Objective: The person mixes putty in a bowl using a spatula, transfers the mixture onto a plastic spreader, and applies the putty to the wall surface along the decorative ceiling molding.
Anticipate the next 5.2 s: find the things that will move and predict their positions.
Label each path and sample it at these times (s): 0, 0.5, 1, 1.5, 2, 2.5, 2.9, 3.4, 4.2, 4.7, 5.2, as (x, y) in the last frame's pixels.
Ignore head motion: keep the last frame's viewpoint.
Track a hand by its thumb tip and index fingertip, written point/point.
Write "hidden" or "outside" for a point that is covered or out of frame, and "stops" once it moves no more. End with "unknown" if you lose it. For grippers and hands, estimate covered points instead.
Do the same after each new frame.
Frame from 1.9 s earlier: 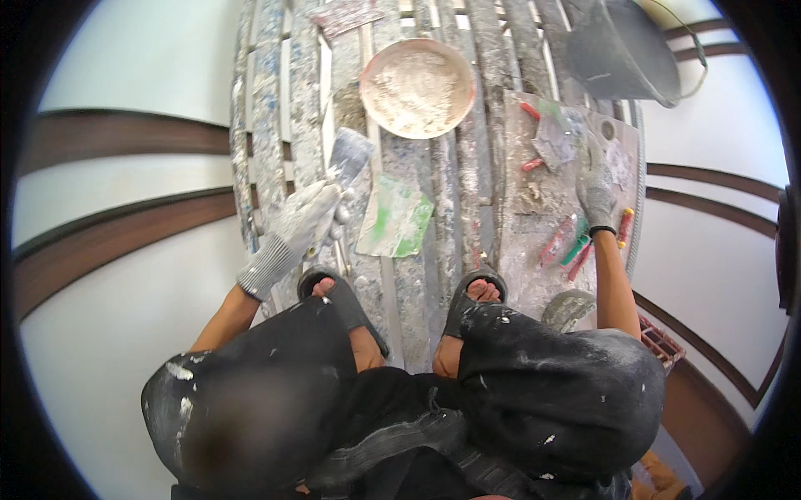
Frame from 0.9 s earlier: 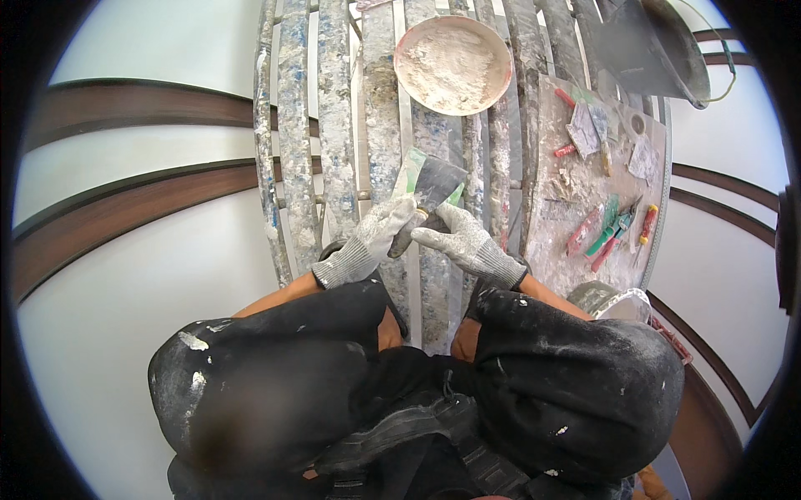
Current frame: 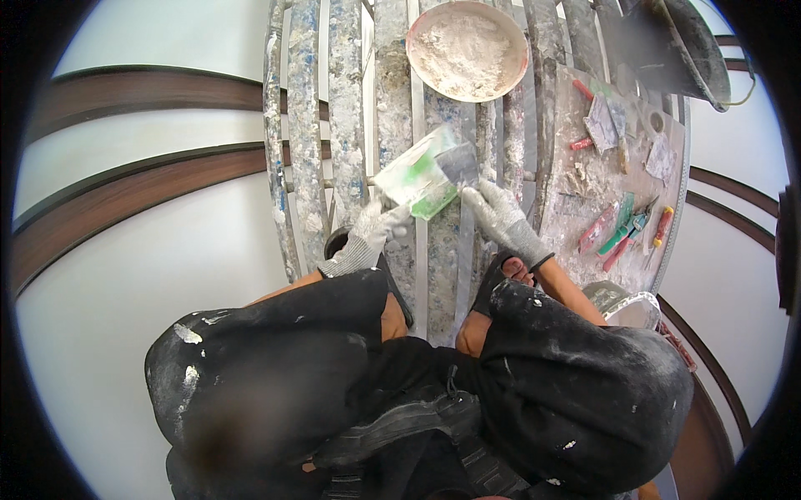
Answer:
metal putty knife: (464, 175) (481, 174) (457, 181) (450, 176) (434, 164) (421, 147) (442, 166) (391, 129) (396, 140) (392, 132) (384, 126)
green plastic spreader: (421, 174) (410, 166) (398, 157) (394, 151) (386, 152) (387, 150) (387, 148) (375, 155) (377, 162) stops
left hand: (407, 207)/(404, 206) (374, 173)/(369, 174) (382, 178)/(356, 138) (384, 184)/(358, 142) (384, 183)/(356, 141) (385, 183)/(357, 141) (386, 185)/(358, 142) (385, 186)/(357, 145) (390, 190)/(364, 144) (389, 189)/(357, 143) (390, 191)/(357, 141)
right hand: (470, 192)/(477, 196) (489, 194)/(495, 167) (484, 206)/(467, 175) (473, 207)/(461, 174) (461, 191)/(447, 160) (442, 173)/(428, 144) (467, 192)/(449, 161) (414, 150)/(401, 128) (417, 165)/(408, 141) (407, 160)/(401, 138) (396, 152)/(390, 130)

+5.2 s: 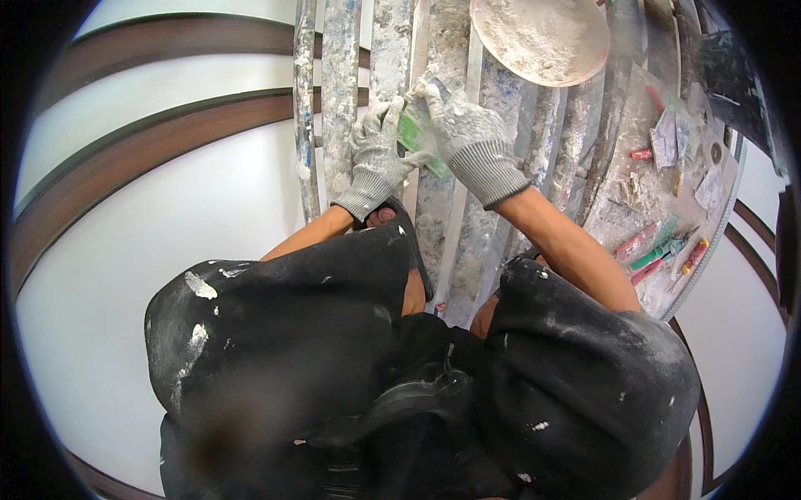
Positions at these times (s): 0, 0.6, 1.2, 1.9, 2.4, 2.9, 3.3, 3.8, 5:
metal putty knife: (432, 90) (440, 97) (483, 162) (487, 172) (477, 163) (471, 155) (431, 100) (446, 108) (616, 195)
green plastic spreader: (419, 135) (424, 138) (445, 132) (446, 133) (446, 132) (445, 131) (419, 137) (427, 137) (443, 137)
right hand: (443, 121)/(439, 95) (453, 129)/(450, 104) (504, 197)/(490, 160) (511, 211)/(494, 171) (503, 197)/(486, 162) (488, 183)/(474, 154) (441, 136)/(435, 102) (459, 146)/(457, 110) (607, 227)/(631, 206)

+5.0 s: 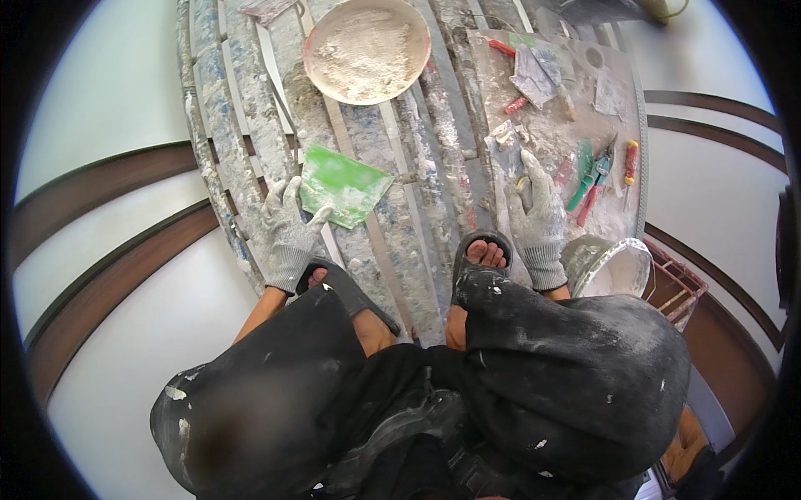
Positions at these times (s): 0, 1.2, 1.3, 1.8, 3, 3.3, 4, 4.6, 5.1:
metal putty knife: (509, 156) (513, 191) (533, 182) (512, 165) (409, 178) (394, 204) (361, 193) (399, 122) (387, 185)
green plastic spreader: (342, 186) (344, 184) (345, 184) (344, 184) (344, 182) (352, 183) (344, 178) (335, 167) (332, 192)
left hand: (327, 211)/(294, 180) (320, 212)/(290, 182) (320, 212)/(290, 182) (321, 210)/(290, 183) (329, 209)/(299, 184) (327, 206)/(306, 186) (318, 202)/(305, 180) (326, 201)/(314, 189) (319, 229)/(324, 217)
right hand: (516, 188)/(529, 157) (531, 186)/(533, 183) (549, 182)/(553, 181) (533, 180)/(518, 194) (437, 213)/(428, 178) (433, 224)/(414, 198) (402, 213)/(374, 189) (436, 171)/(423, 131) (421, 203)/(402, 183)

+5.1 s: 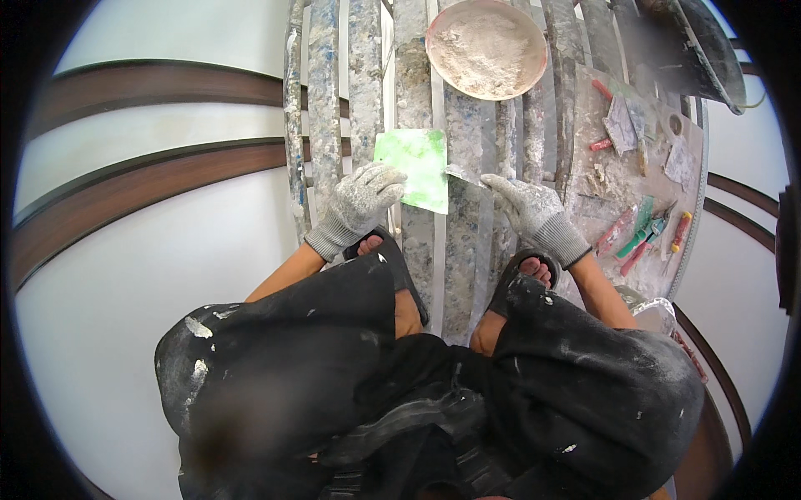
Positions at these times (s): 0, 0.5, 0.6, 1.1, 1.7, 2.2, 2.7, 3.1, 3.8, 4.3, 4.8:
metal putty knife: (469, 177) (453, 188) (467, 174) (470, 185) (468, 190) (479, 145) (466, 187) (455, 218) (489, 158) (469, 58) (528, 18)
green plastic spreader: (414, 167) (425, 193) (429, 206) (426, 197) (419, 201) (447, 185) (467, 180) (449, 156) (407, 192) (365, 125) (365, 146)
left hand: (390, 198)/(399, 188) (388, 216)/(396, 204) (391, 219)/(396, 209) (397, 161)/(408, 160) (395, 163)/(405, 174) (406, 159)/(426, 159) (420, 172)/(440, 169) (399, 156)/(416, 150) (380, 173)/(395, 171) (350, 141)/(349, 113) (348, 136)/(356, 134)
right hand: (496, 204)/(484, 180) (492, 205)/(480, 183) (501, 198)/(491, 177) (475, 223)/(469, 199) (504, 214)/(490, 180) (488, 183)/(492, 149) (472, 193)/(475, 174) (452, 227)/(454, 199) (515, 200)/(507, 168) (523, 75)/(515, 48) (551, 8)/(573, 11)

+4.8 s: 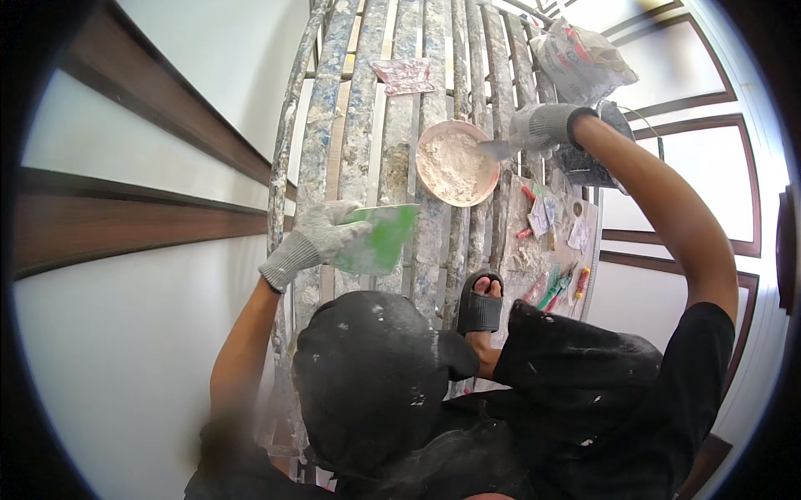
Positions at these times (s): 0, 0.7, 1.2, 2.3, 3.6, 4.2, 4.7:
metal putty knife: (499, 149) (495, 168) (491, 166) (461, 185) (452, 177) (495, 165) (488, 173)
green plastic spreader: (377, 237) (300, 226) (380, 229) (374, 259) (385, 258) (380, 259) (375, 262)
left hand: (367, 227)/(367, 226) (284, 211)/(280, 214) (371, 224)/(353, 218) (370, 253)/(350, 245) (381, 251)/(358, 245) (373, 252)/(355, 242) (370, 255)/(350, 248)
right hand: (519, 146)/(530, 147) (512, 160)/(512, 154) (504, 165)/(504, 156) (487, 191)/(485, 187) (475, 175)/(462, 169) (510, 155)/(516, 154) (505, 171)/(506, 168)

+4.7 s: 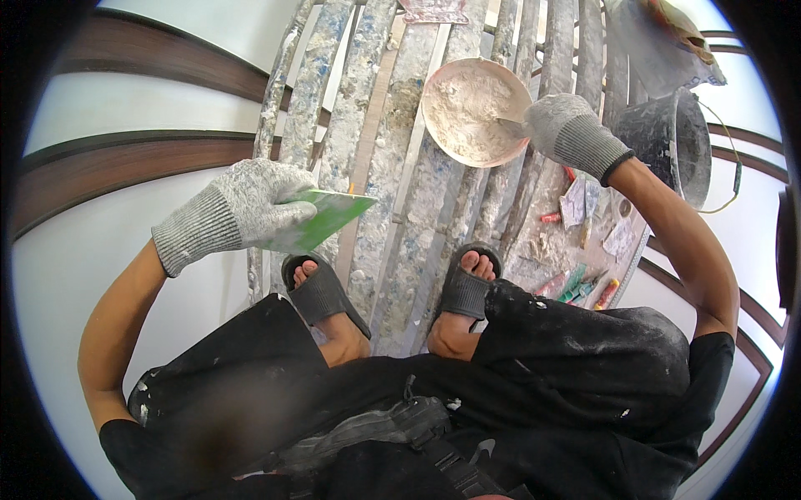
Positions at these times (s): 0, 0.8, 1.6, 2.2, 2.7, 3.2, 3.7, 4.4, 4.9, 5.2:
metal putty knife: (514, 127) (489, 138) (503, 117) (485, 147) (501, 103) (486, 131) (468, 142) (465, 133) (514, 120) (513, 118)
green plastic spreader: (322, 217) (321, 216) (325, 218) (326, 215) (324, 218) (325, 215) (330, 212) (327, 218) (326, 222) (351, 219)
left hand: (310, 211)/(299, 197) (309, 208)/(297, 196) (311, 209)/(298, 198) (313, 208)/(300, 195) (310, 211)/(297, 198) (314, 208)/(303, 194) (322, 204)/(307, 191) (317, 209)/(304, 194) (318, 210)/(309, 196) (363, 204)/(352, 189)
right hand: (536, 130)/(539, 125) (517, 139)/(519, 133) (504, 114)/(531, 110) (502, 135)/(502, 129) (518, 92)/(528, 89) (509, 135)/(504, 126) (495, 150)/(491, 138) (490, 142)/(472, 122) (536, 115)/(544, 116) (534, 119)/(540, 113)

